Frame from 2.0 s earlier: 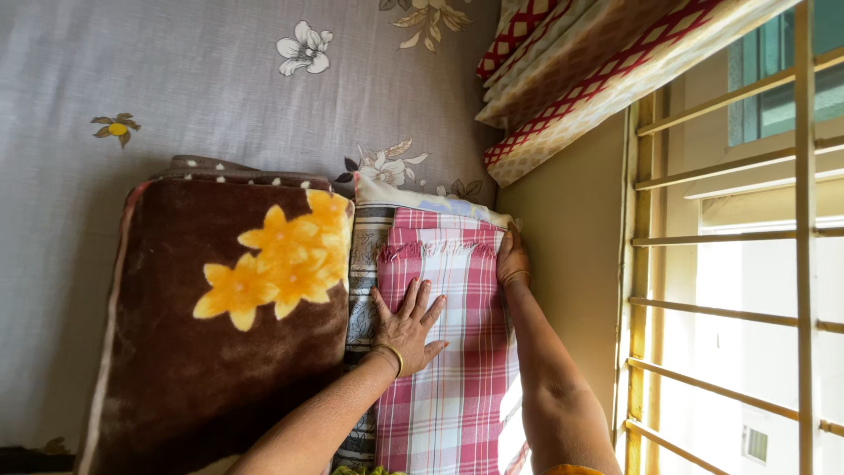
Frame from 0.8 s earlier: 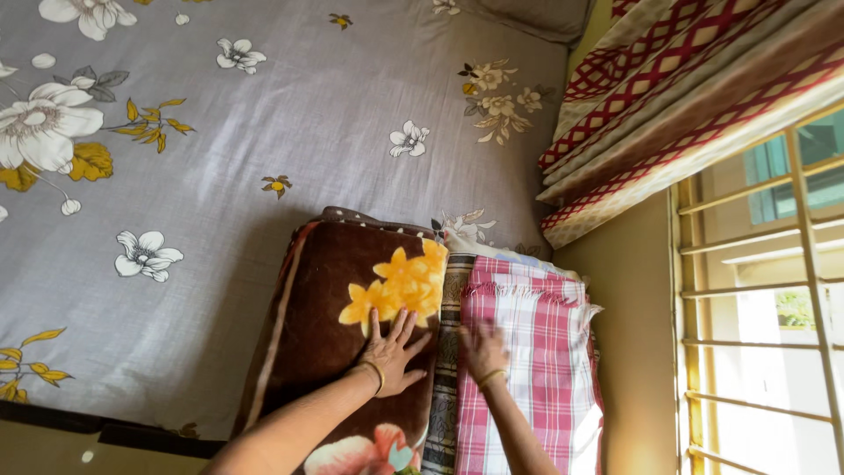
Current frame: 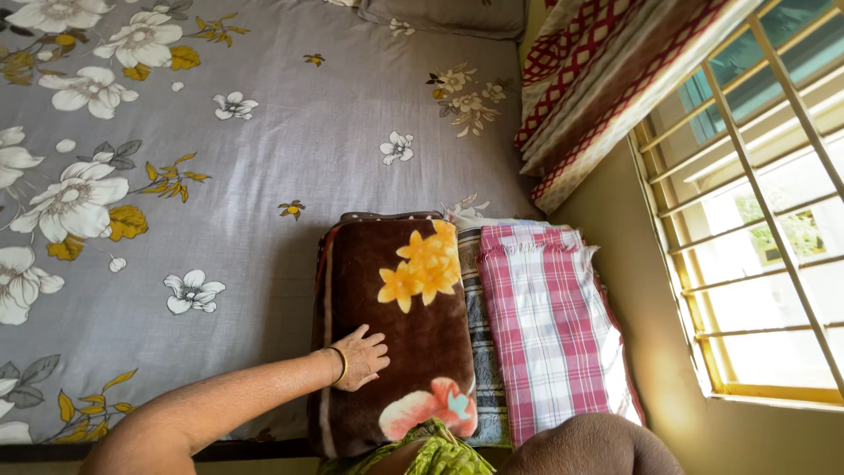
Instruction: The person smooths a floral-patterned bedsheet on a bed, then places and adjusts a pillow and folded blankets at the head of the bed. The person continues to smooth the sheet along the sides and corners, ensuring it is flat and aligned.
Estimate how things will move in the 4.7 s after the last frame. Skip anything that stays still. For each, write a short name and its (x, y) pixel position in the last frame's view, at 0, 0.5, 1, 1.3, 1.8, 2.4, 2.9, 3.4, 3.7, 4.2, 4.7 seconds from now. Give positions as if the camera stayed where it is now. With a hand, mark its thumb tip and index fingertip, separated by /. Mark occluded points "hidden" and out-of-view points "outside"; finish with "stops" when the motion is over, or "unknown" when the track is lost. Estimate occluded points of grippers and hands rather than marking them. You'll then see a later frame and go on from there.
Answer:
brown floral folded blanket: (396, 330) (396, 330) (396, 330) (391, 315) stops
left hand: (375, 379)/(380, 364) (343, 345)/(359, 334) (365, 372)/(372, 328) (364, 402)/(317, 362) (336, 420)/(316, 400) (418, 426)/(409, 374) (428, 427)/(430, 376) (434, 414)/(436, 374) (432, 403)/(436, 371) (419, 326)/(407, 302) (400, 237)/(372, 211)
right hand: (360, 366)/(354, 350) (358, 375)/(349, 357) (379, 397)/(368, 376) (431, 391)/(460, 358) (436, 408)/(470, 382) (408, 367)/(412, 337) (392, 277)/(407, 255) (403, 255)/(419, 238) (405, 254)/(420, 237) (406, 250)/(423, 233) (415, 250)/(434, 237)

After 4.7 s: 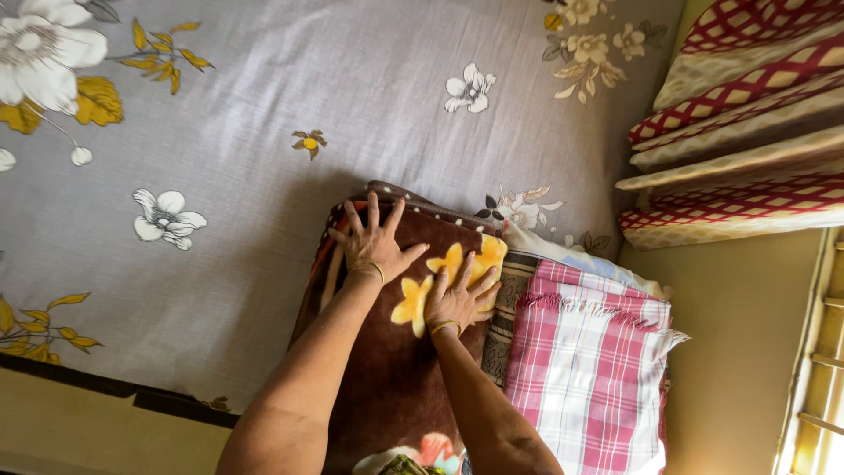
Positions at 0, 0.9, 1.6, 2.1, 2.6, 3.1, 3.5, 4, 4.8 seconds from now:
pink plaid folded cloth: (588, 373) (588, 373) (588, 373) (588, 373) (588, 373) (588, 373) (588, 373) (578, 401) (579, 402)
left hand: (426, 251)/(400, 199) (398, 292)/(347, 235) (362, 403)/(301, 345) (359, 460)/(302, 403) (360, 470)/(368, 427) outside/(362, 443) outside/(367, 443) (400, 459)/(386, 427) (512, 462)/(496, 432)
right hand: (442, 266)/(473, 252) (441, 263)/(473, 250) (396, 327)/(423, 291) (398, 457)/(416, 403) outside/(399, 440) outside/(422, 455) outside/(515, 462) (507, 474)/(530, 448) (547, 326)/(571, 307)

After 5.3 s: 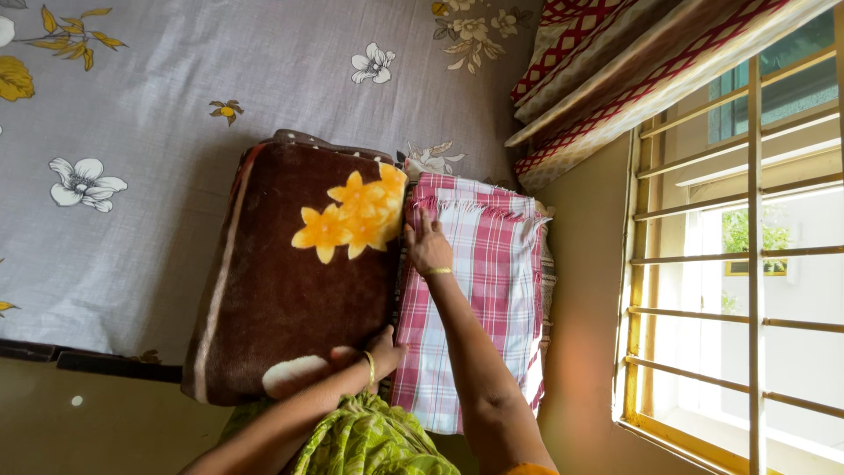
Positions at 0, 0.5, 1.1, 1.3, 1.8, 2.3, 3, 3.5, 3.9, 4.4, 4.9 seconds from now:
left hand: (408, 346)/(391, 324) (415, 371)/(434, 321) (421, 388)/(450, 329) (421, 389)/(448, 329) (396, 386)/(415, 341) (302, 357)/(312, 311) (276, 325)/(253, 278) (281, 317)/(258, 269) (289, 257)/(265, 213) (158, 220)/(132, 201) (9, 234)/outside
right hand: (409, 229)/(426, 206) (484, 239)/(503, 224) (505, 318)/(523, 304) (506, 351)/(533, 336) (500, 385)/(529, 370) (319, 325)/(346, 303) (318, 319)/(346, 296) (319, 319)/(347, 295) (321, 319)/(349, 296) (249, 267)/(269, 242) (186, 188)/(213, 176)

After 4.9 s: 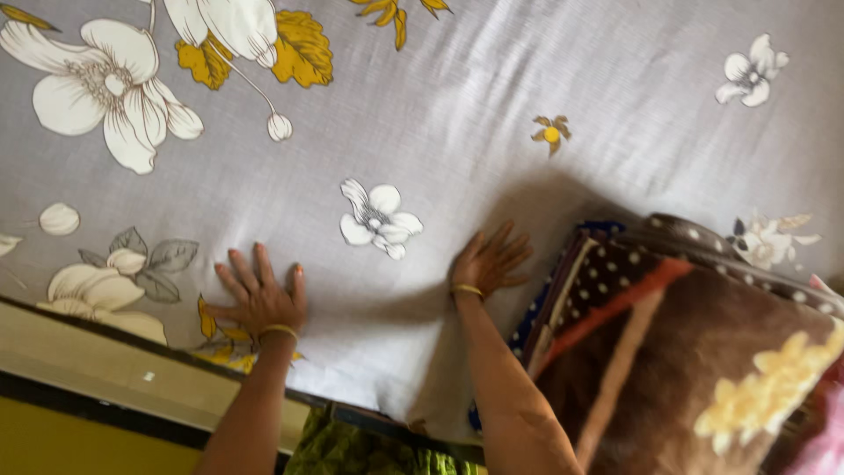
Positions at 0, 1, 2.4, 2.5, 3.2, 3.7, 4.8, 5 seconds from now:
left hand: (297, 272)/(257, 247) (376, 151)/(354, 112) stops
right hand: (478, 232)/(512, 222) (477, 234)/(509, 224) (478, 234)/(510, 226) (478, 235)/(509, 227) (493, 205)/(523, 198) (422, 50)/(456, 29) (485, 122)/(520, 116) (484, 122)/(519, 117)

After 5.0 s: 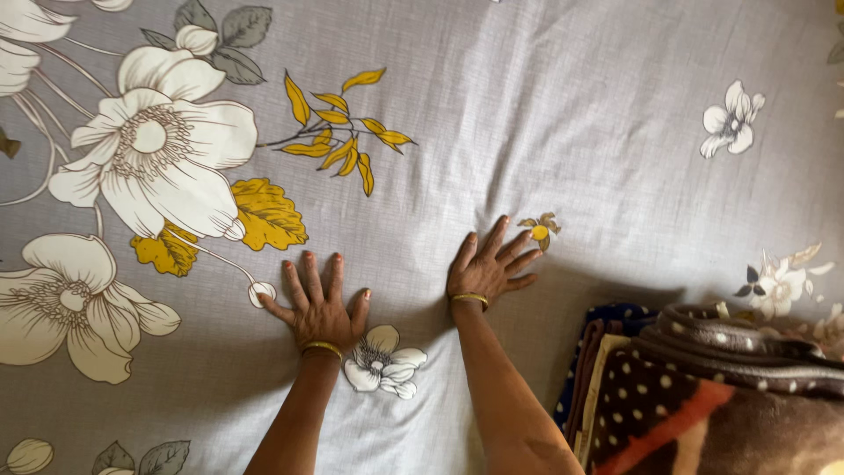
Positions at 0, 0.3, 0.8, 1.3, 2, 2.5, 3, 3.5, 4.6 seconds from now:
left hand: (364, 295)/(335, 258) (424, 243)/(400, 198) (306, 186)/(266, 147) (208, 194)/(150, 163) (222, 148)/(172, 107) (88, 241)/(20, 219) (58, 320)/outside (54, 323)/outside outside
right hand: (472, 236)/(507, 220) (472, 232)/(507, 217) (473, 234)/(510, 218) (472, 233)/(510, 217) (473, 233)/(510, 218) (472, 236)/(510, 221) (470, 232)/(510, 218) (490, 227)/(522, 210) (51, 442)/(81, 388)

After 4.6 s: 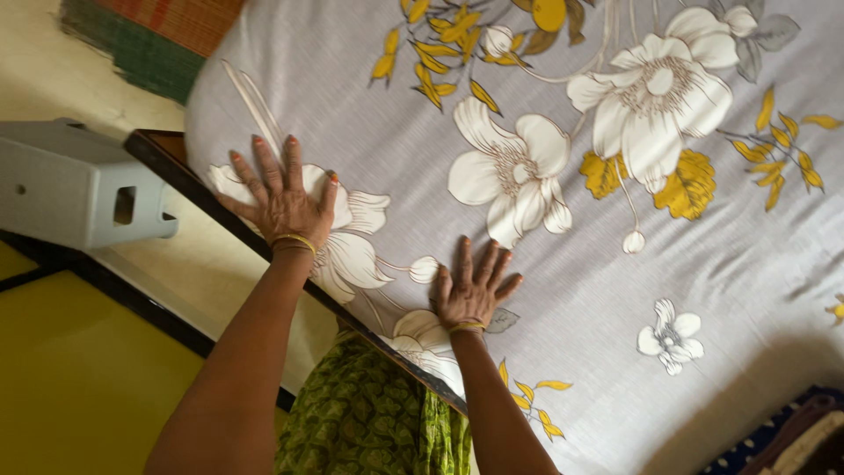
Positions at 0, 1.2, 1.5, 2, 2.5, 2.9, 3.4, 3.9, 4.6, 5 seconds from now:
grey floral bedsheet: (567, 198) (567, 198) (567, 198) (567, 198) (510, 251) (497, 249) (481, 248) (474, 265) (488, 274) (493, 281)
left hand: (333, 180)/(290, 143) (296, 161)/(252, 137) (292, 166)/(250, 140) (296, 158)/(249, 135) (334, 325)/(344, 316) (341, 308)/(345, 300) (348, 307)/(346, 297) (375, 308)/(352, 298) (376, 311)/(352, 309) (364, 307)/(357, 303)
right hand: (442, 268)/(467, 238) (442, 266)/(467, 240) (442, 264)/(466, 237) (442, 264)/(466, 236) (384, 342)/(392, 326) (380, 320)/(380, 318) (382, 307)/(384, 309) (416, 360)/(419, 348) (414, 361)/(425, 363) (420, 372)/(424, 362)

